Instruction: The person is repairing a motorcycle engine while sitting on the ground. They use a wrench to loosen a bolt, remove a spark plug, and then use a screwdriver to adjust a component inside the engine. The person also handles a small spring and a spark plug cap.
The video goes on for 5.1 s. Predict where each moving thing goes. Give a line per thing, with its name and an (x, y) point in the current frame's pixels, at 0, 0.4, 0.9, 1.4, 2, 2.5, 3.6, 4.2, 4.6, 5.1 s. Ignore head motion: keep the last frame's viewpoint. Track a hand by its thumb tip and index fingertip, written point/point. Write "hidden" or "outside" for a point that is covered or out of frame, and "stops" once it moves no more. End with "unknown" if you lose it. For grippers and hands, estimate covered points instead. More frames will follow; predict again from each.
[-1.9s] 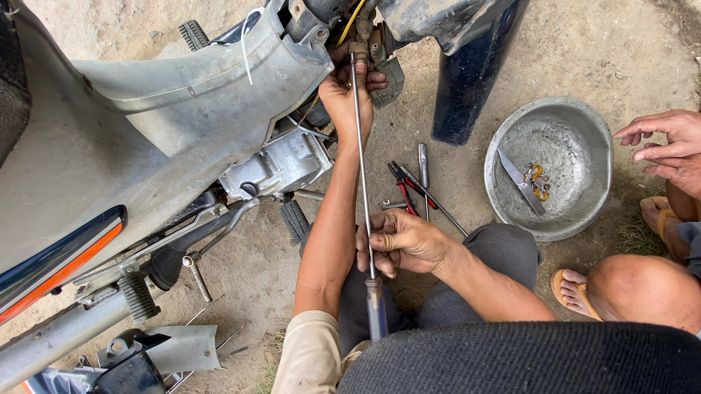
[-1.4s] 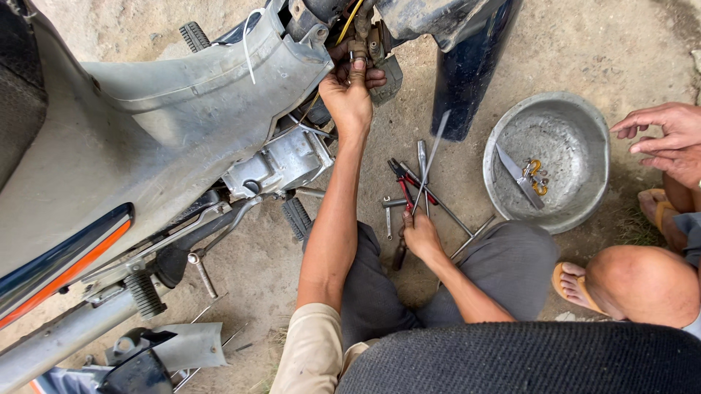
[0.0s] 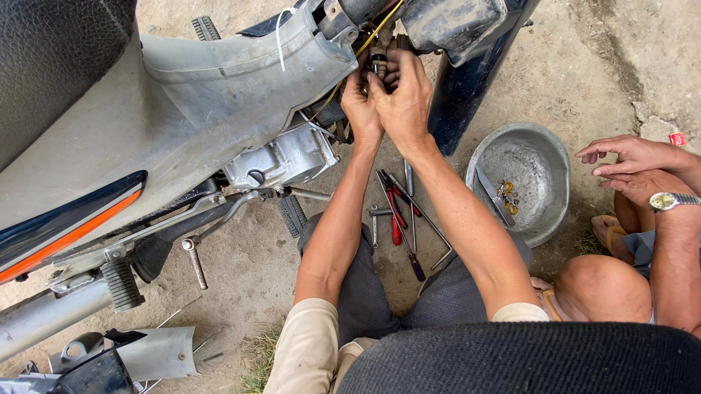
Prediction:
black carburetor fitting with screws: (378, 60) (378, 63) (379, 74) (382, 83) (431, 149) (444, 155) (443, 155) (440, 154) (437, 154) (413, 152)
small metal coil spring: hidden hidden hidden hidden hidden hidden (414, 147) (409, 143) (406, 141) (379, 133)
left hand: (373, 72)/(366, 53) (371, 78)/(365, 72) (376, 80)/(373, 69) (379, 93)/(376, 78) (424, 156)/(425, 137) (443, 169)/(442, 153) (405, 147)/(405, 142) (400, 143)/(401, 138) (396, 140)/(398, 133) (369, 135)/(369, 128)
right hand: (373, 76)/(388, 56) (372, 82)/(389, 64) (375, 86)/(382, 62) (379, 95)/(386, 73) (430, 157)/(441, 136) (441, 165)/(451, 146) (444, 164)/(451, 146) (441, 163)/(446, 146) (439, 159)/(438, 146) (404, 168)/(402, 154)

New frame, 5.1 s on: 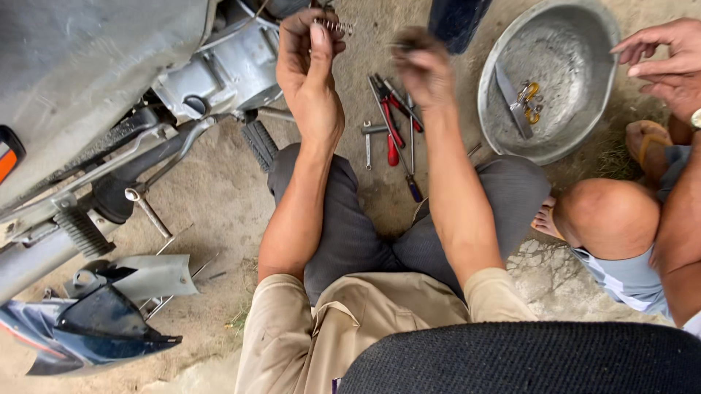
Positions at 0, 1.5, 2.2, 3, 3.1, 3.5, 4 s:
black carburetor fitting with screws: (405, 47) (555, 207) (530, 188) hidden hidden hidden hidden
small round black diaphragm with metal center: hidden (347, 149) (345, 137) (338, 101) (383, 78) (395, 72) (388, 60)
left hand: (319, 31)/(321, 18) (301, 194)/(300, 190) (338, 157)/(334, 155) (323, 102)/(320, 93) (368, 82)/(364, 70) (385, 76)/(381, 68) (378, 71)/(374, 64)
right hand: (393, 71)/(390, 51) (568, 193)/(563, 196) (547, 192)/(530, 177) (686, 260)/(670, 314) (699, 266)/(682, 324) (483, 250)/(457, 252) (460, 317)/(456, 316)

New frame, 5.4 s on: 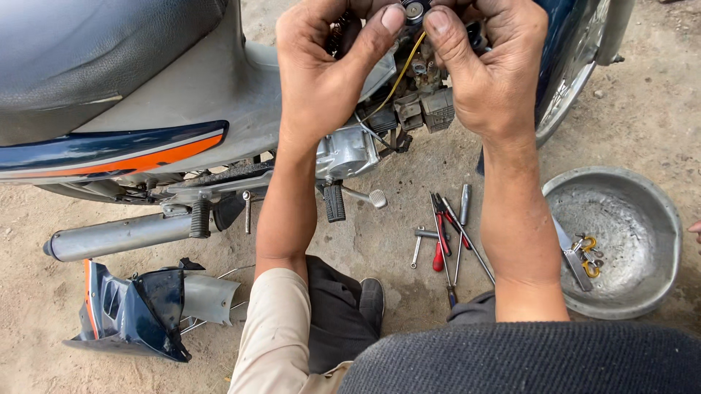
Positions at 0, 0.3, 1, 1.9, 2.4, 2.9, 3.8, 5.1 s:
small metal coil spring: hidden hidden hidden (346, 67) (348, 68) (347, 66) (353, 66) (363, 67)
small round black diaphragm with metal center: (414, 11) (414, 32) (427, 30) (417, 26) (417, 31) (417, 32) (416, 23) (422, 29)
left hand: (399, 12)/(391, 25) (393, 31)/(384, 50) (400, 41)/(404, 32) (403, 27)/(390, 42) (401, 30)/(387, 48) (402, 30)/(391, 43) (400, 21)/(398, 36) (398, 26)/(393, 40)
right hand: (432, 3)/(436, 26) (431, 25)/(441, 36) (445, 25)/(447, 35) (424, 25)/(432, 35) (434, 22)/(436, 26) (436, 21)/(436, 35) (423, 28)/(431, 25) (440, 26)/(441, 34)

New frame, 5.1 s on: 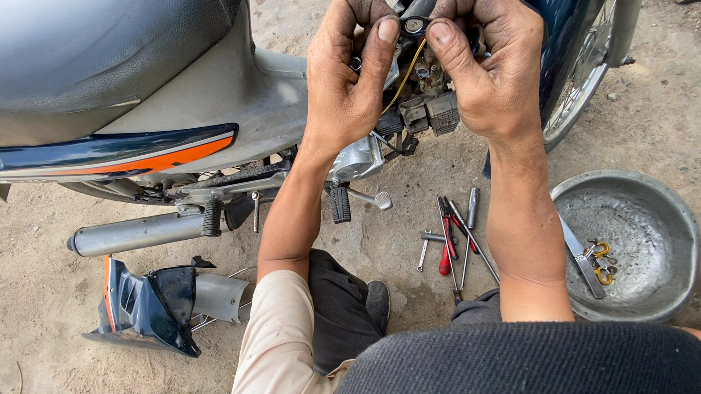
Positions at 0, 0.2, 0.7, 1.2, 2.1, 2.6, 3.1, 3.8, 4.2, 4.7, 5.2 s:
black carburetor fitting with screws: (474, 41) (475, 40) (485, 37) (492, 36) hidden hidden (487, 39) hidden hidden hidden hidden
small metal coil spring: (356, 63) (355, 63) (360, 58) hidden hidden hidden hidden (372, 56) stops
small round black diaphragm with metal center: (414, 26) (415, 26) (425, 17) (430, 22) (424, 23) (423, 22) (426, 33) (437, 48) (437, 51) (436, 51) (431, 52)
left hand: (388, 23)/(385, 37) (389, 23)/(387, 38) (391, 14)/(405, 19) (380, 6)/(403, 11) (411, 25)/(420, 4) (411, 26)/outside (411, 37)/outside (422, 45)/outside (419, 54)/outside (418, 54)/outside (426, 42)/(408, 4)
right hand: (432, 23)/(435, 32) (433, 24)/(436, 33) (440, 13)/(442, 30) (443, 19)/(448, 27) (443, 28)/(434, 26) (434, 30)/(437, 23) (439, 24)/(443, 11) (445, 30)/(450, 41) (444, 33)/(449, 45) (442, 32)/(448, 44) (437, 35)/(446, 45)

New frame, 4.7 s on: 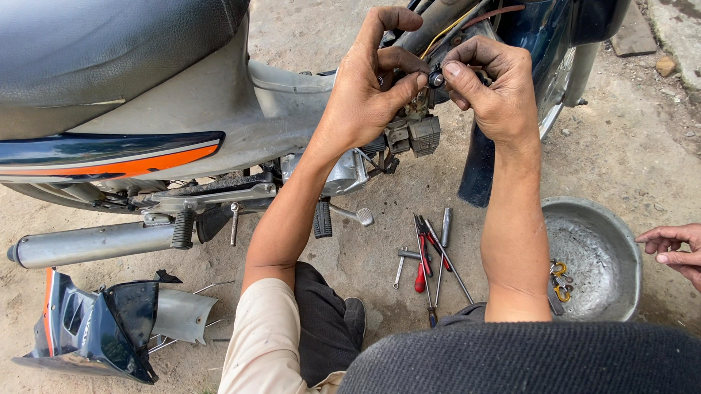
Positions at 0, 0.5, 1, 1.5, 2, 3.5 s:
small round black diaphragm with metal center: (437, 79) (431, 80) (435, 79) (434, 82) (427, 93) (382, 149)
left hand: (421, 81)/(416, 27) (429, 71)/(415, 36) (426, 82)/(404, 27) (424, 80)/(410, 40) (428, 73)/(421, 46) (391, 159)/(388, 163)
right hand: (442, 63)/(446, 74) (438, 65)/(444, 75) (443, 63)/(447, 74) (443, 69)/(446, 78) (434, 79)/(438, 90) (429, 136)/(443, 149)

